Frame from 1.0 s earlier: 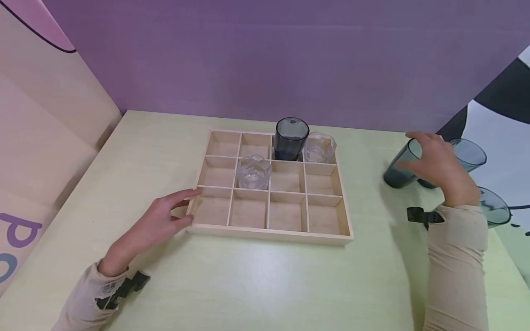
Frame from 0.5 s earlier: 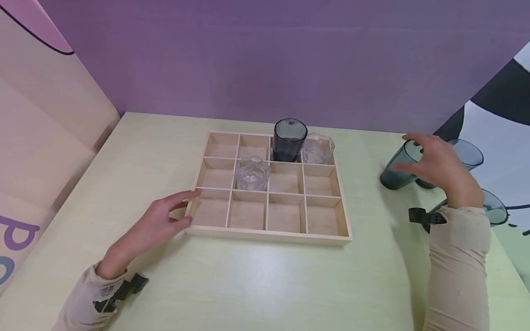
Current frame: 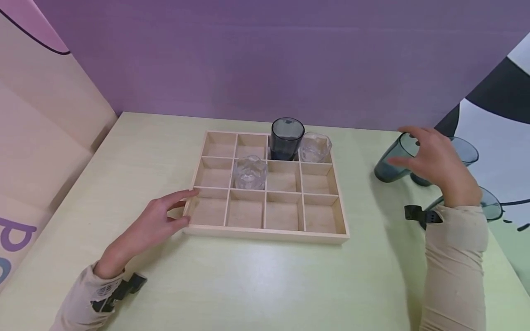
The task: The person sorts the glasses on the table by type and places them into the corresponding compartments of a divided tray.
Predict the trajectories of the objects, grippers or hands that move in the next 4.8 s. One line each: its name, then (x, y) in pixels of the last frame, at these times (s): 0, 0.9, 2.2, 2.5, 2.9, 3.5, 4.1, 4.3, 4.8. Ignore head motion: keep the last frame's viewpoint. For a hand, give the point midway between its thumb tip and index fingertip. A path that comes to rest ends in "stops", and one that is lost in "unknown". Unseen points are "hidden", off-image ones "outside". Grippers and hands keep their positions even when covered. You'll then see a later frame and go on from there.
tall blue-gray glass tumbler: (396, 158) (371, 160) (330, 155) (319, 155) (307, 155) (288, 162) (285, 167) stops
right hand: (397, 144) (374, 148) (330, 149) (318, 150) (306, 149) (286, 158) (281, 164) stops

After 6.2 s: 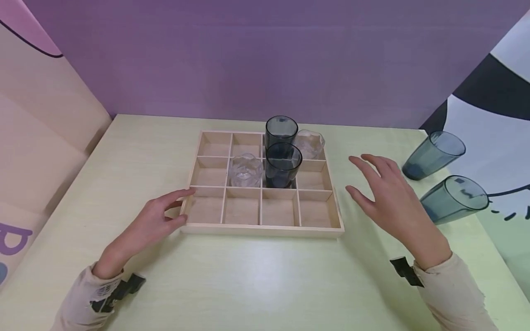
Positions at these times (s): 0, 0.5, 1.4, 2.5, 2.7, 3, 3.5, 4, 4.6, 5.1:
tall blue-gray glass tumbler: (451, 200) (451, 200) (451, 200) (436, 200) (436, 200) (429, 194) (415, 187) (404, 175) (384, 165) (368, 160)
right hand: (357, 174) (402, 173) (454, 174) (450, 177) (449, 177) (442, 173) (425, 165) (409, 156) (387, 151) (370, 144)

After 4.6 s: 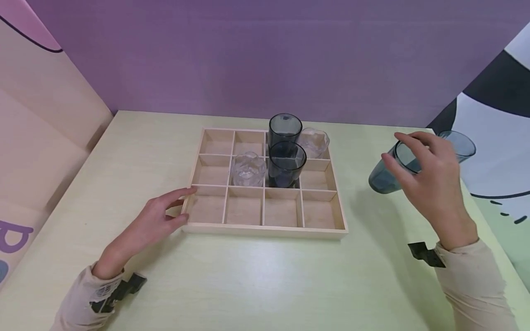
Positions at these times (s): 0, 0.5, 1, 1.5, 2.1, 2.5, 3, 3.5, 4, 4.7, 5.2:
tall blue-gray glass tumbler: (394, 166) (377, 161) (357, 156) (336, 159) (324, 164) (323, 168) (321, 168) (322, 168) (326, 167) stops
right hand: (395, 151) (377, 143) (358, 139) (337, 146) (324, 153) (320, 157) (318, 157) (316, 158) (345, 144) (413, 122) (436, 124)

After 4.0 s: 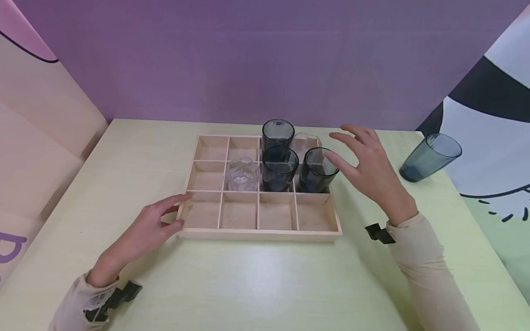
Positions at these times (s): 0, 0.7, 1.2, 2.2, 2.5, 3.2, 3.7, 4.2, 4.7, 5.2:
tall blue-gray glass tumbler: (430, 157) (430, 157) (430, 157) (421, 159) (422, 159) (423, 159) (420, 158) (421, 155) (407, 156) (395, 154)
right hand: (336, 147) (401, 125) (423, 127) (434, 139) (433, 139) (434, 141) (433, 139) (428, 137) (411, 138) (398, 139)

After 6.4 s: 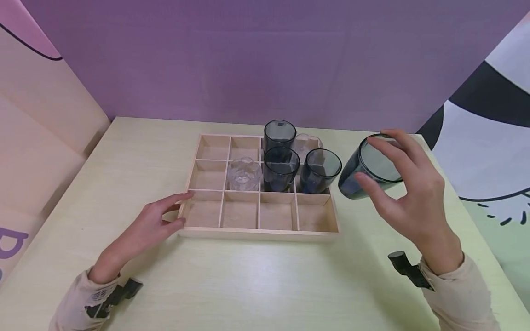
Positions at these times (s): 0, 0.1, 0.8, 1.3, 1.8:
tall blue-gray glass tumbler: (369, 166) (365, 169) (318, 180) (284, 193) (278, 203)
right hand: (370, 157) (365, 160) (313, 174) (282, 188) (276, 199)

